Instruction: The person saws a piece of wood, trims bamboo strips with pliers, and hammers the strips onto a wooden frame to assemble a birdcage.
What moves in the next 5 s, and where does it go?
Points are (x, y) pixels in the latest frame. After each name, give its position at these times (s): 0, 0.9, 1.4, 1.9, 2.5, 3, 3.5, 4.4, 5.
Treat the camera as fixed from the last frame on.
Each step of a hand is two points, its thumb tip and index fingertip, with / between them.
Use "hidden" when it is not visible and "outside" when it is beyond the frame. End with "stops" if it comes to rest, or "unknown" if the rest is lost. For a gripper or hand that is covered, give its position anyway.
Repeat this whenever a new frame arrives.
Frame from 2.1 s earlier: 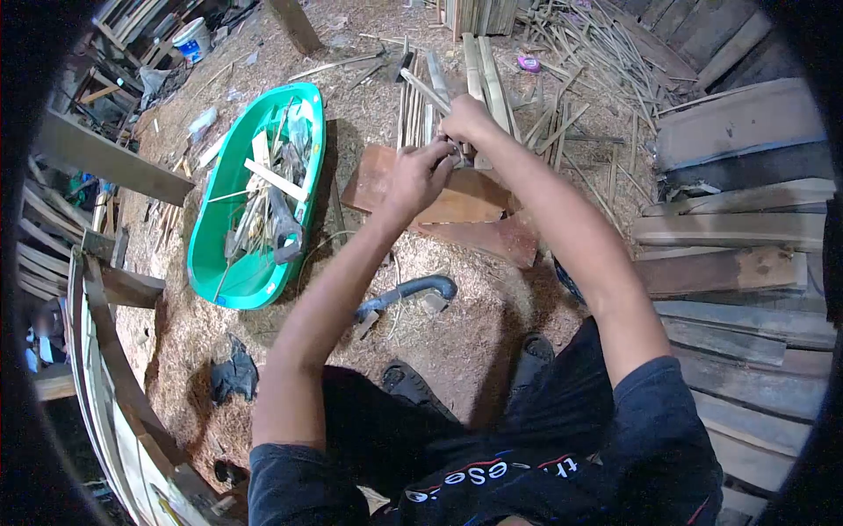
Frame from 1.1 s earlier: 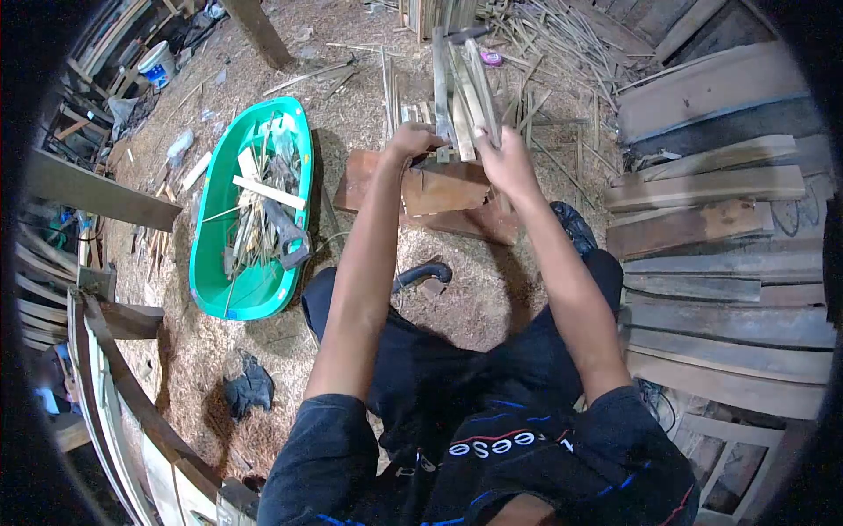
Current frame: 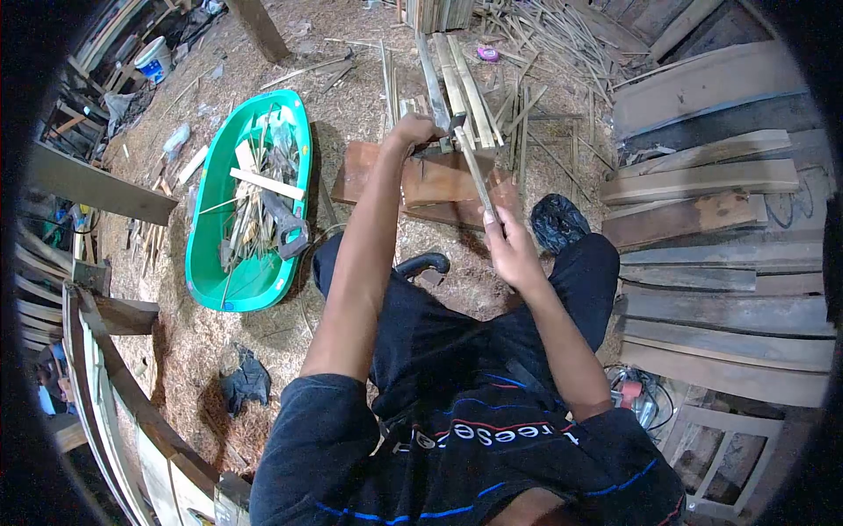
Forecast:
wooden-handled hammer: (476, 175) (476, 169) (489, 151) (478, 168) (473, 174) (482, 167) (492, 152) (498, 135) (487, 168)
right hand: (488, 216)/(482, 210) (491, 208)/(488, 204) (497, 206)/(494, 203) (493, 208)/(491, 205) (491, 214)/(490, 211) (497, 199)/(494, 194) (510, 171)/(501, 182) (513, 136)/(521, 155) (506, 203)/(509, 193)

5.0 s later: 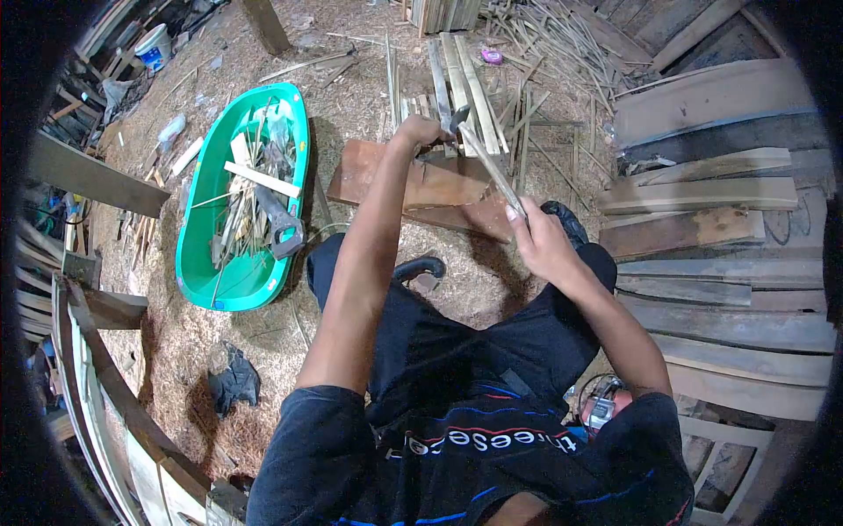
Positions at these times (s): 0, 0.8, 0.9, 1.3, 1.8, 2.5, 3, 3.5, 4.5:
wooden-handled hammer: (495, 175) (501, 170) (493, 180) (498, 173) (507, 157) (513, 140) (505, 154) (507, 157) (499, 177)
right hand: (513, 212)/(515, 202) (515, 217)/(518, 199) (509, 224)/(510, 209) (509, 222)/(513, 211) (526, 183)/(514, 172) (530, 148)/(528, 157) (533, 185)/(525, 167) (534, 193)/(528, 172) (520, 214)/(522, 199)

